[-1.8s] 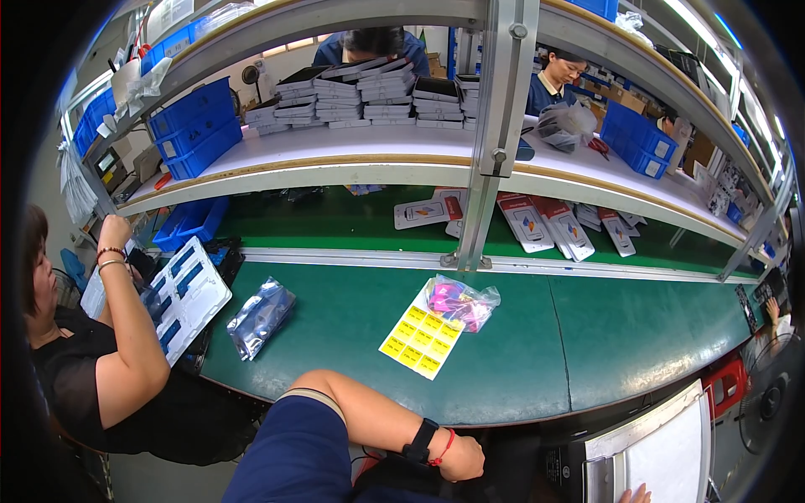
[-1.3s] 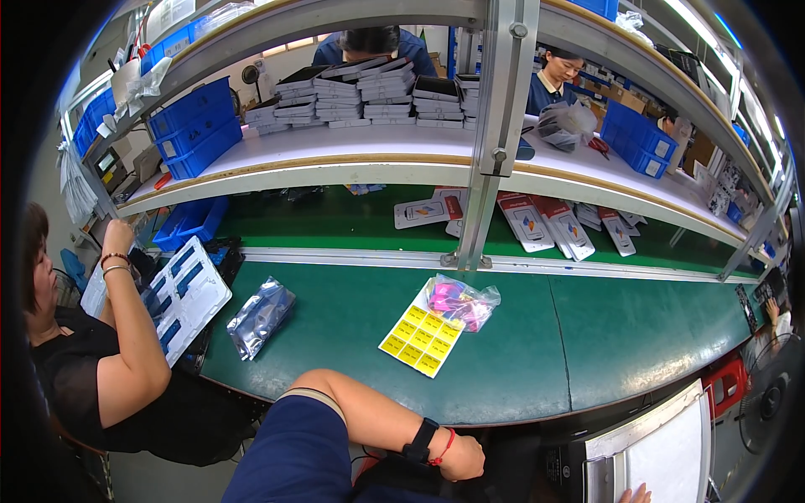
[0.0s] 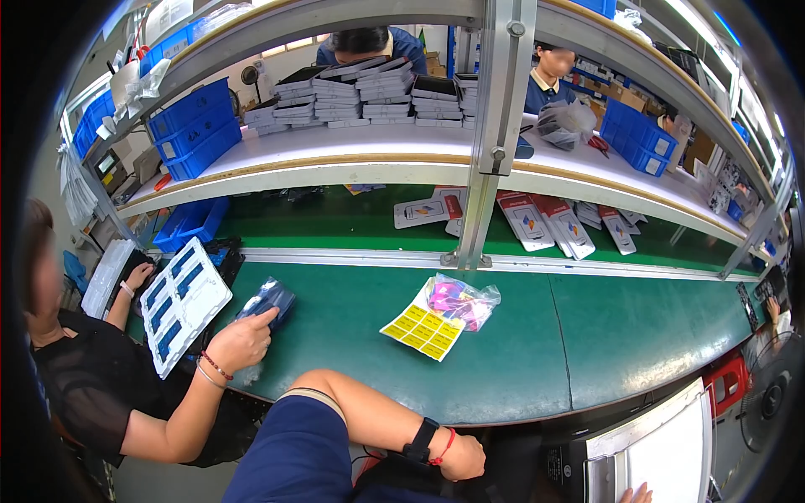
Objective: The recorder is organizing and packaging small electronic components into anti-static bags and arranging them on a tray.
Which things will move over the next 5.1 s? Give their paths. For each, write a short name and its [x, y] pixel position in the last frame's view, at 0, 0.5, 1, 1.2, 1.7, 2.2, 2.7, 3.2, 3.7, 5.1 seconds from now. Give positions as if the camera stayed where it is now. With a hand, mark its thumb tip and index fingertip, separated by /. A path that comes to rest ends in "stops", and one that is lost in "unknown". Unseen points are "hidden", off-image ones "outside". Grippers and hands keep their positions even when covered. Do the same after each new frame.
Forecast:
stack of anti-static bags with components, thinning to one: [264, 312] [264, 312] [264, 312] [264, 312] [273, 311] [314, 297] [549, 337] [549, 342] [562, 368] [670, 436]
right hand: [629, 494]/[646, 488] [629, 494]/[646, 488] [627, 480]/[652, 469] [608, 463]/[633, 445] [586, 462]/[599, 448] [548, 454]/[559, 432] [545, 359]/[559, 334] [547, 367]/[557, 354] [578, 377]/[586, 386] [673, 466]/[676, 462]

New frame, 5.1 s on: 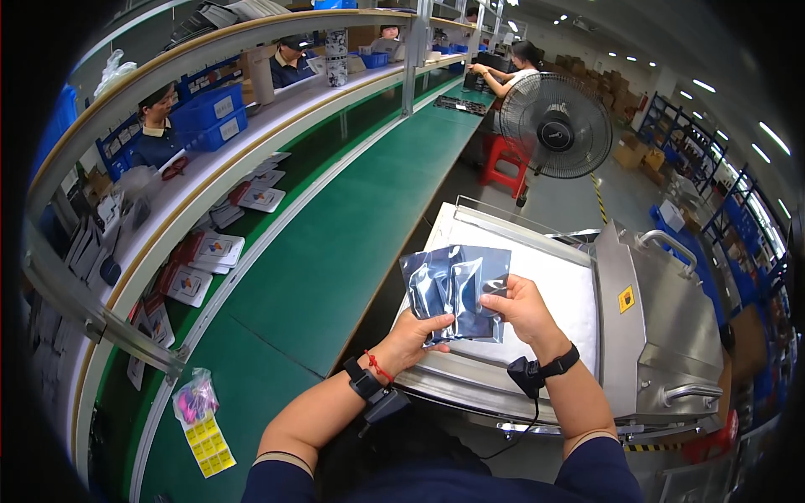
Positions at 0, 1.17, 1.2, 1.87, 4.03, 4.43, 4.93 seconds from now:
anti-static bag with component: [483, 289] [474, 234] stops
anti-static bag with component: hidden hidden hidden hidden hidden [532, 251] [514, 245]
left hand: [451, 317]/[451, 304] [446, 315]/[445, 304] [446, 315]/[445, 304] [451, 309]/[452, 300] [462, 298]/[462, 282] [448, 304]/[451, 298] [440, 308]/[441, 302]
right hand: [484, 298]/[484, 291] [485, 237]/[486, 242] [484, 237]/[486, 242] [469, 259]/[481, 266] [547, 258]/[555, 239] [547, 251]/[546, 250] [524, 245]/[522, 246]

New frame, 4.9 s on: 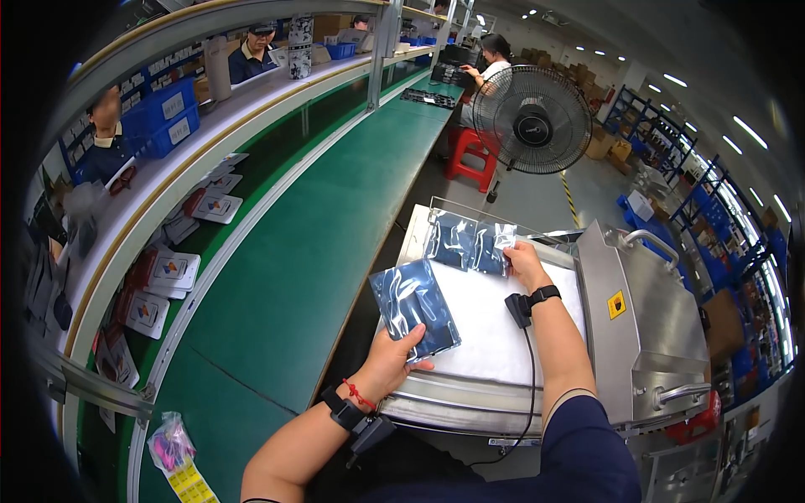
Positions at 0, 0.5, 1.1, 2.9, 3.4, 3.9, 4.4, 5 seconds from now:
anti-static bag with component: hidden hidden [489, 276] [522, 263] stops
right hand: [503, 246]/[500, 248] [491, 250]/[502, 250] [501, 273]/[497, 283] [558, 269]/[557, 273] [518, 278]/[537, 257] [507, 246]/[513, 214] [502, 234]/[493, 213] [501, 230]/[503, 225]

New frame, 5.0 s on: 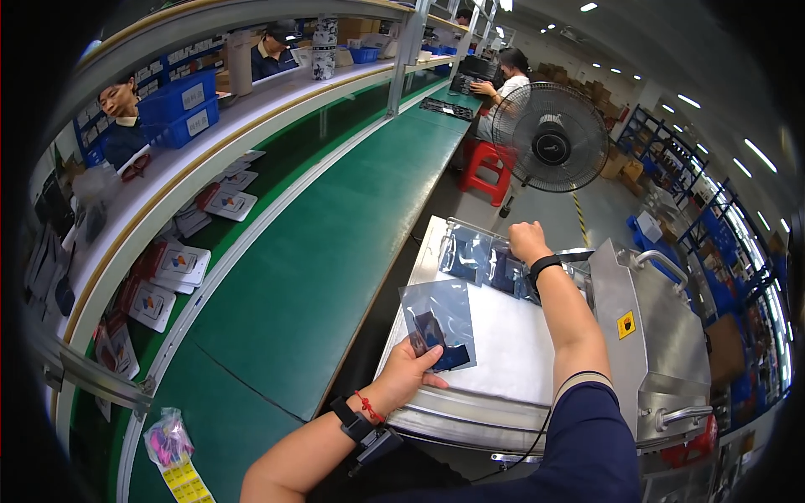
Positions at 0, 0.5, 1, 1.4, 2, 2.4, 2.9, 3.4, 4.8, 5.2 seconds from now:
stack of anti-static bags with components, thinning to one: [439, 324] [437, 325] [437, 322] [439, 322] [434, 320] [448, 336] [449, 366] [452, 382] [445, 389] [451, 359]
wire clamp bar of the vacuum sealer: [501, 236] [500, 247] [517, 261] stops
left hand: [440, 349]/[445, 336] [438, 347]/[443, 335] [435, 346]/[438, 335] [432, 346]/[436, 334] [427, 340]/[432, 327] [437, 360]/[441, 344] [450, 400]/[440, 355] [445, 408]/[440, 364] [424, 388]/[427, 376] [434, 414]/[435, 405]
right hand: [514, 246]/[516, 242] [479, 253]/[487, 244] [448, 287]/[465, 252] [514, 315]/[542, 295] [489, 324]/[502, 297] [468, 346]/[464, 346] [480, 367]/[476, 362] [490, 402]/[487, 394] [472, 349]/[469, 338] [451, 318]/[444, 308]

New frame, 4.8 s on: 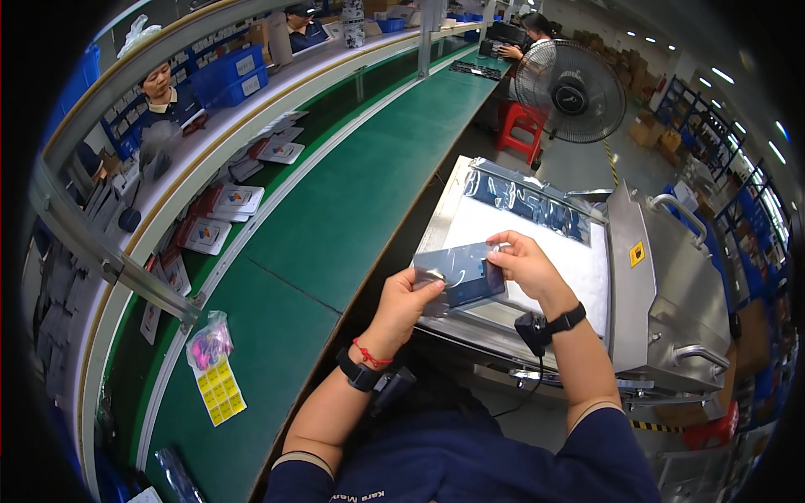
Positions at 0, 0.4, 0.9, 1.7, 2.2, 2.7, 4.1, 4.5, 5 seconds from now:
bundle of anti-static bags with components: [179, 475] [179, 475] [179, 475] [179, 475] [179, 475] [222, 398] [228, 397] [291, 317] [395, 350]
left hand: [443, 283]/[448, 275] [454, 318]/[456, 314] [466, 335]/[466, 307] [447, 351]/[445, 325] [267, 425]/[255, 417] [205, 401]/[186, 385] [228, 401]/[213, 391] [285, 318]/[278, 305] [315, 349]/[378, 338]
right hand: [489, 256]/[487, 248] [475, 239]/[469, 231] [473, 245]/[472, 227] [478, 330]/[488, 299] [440, 330]/[448, 296] [437, 338]/[439, 318] [431, 352]/[428, 343] [348, 357]/[347, 320] [427, 338]/[403, 322]

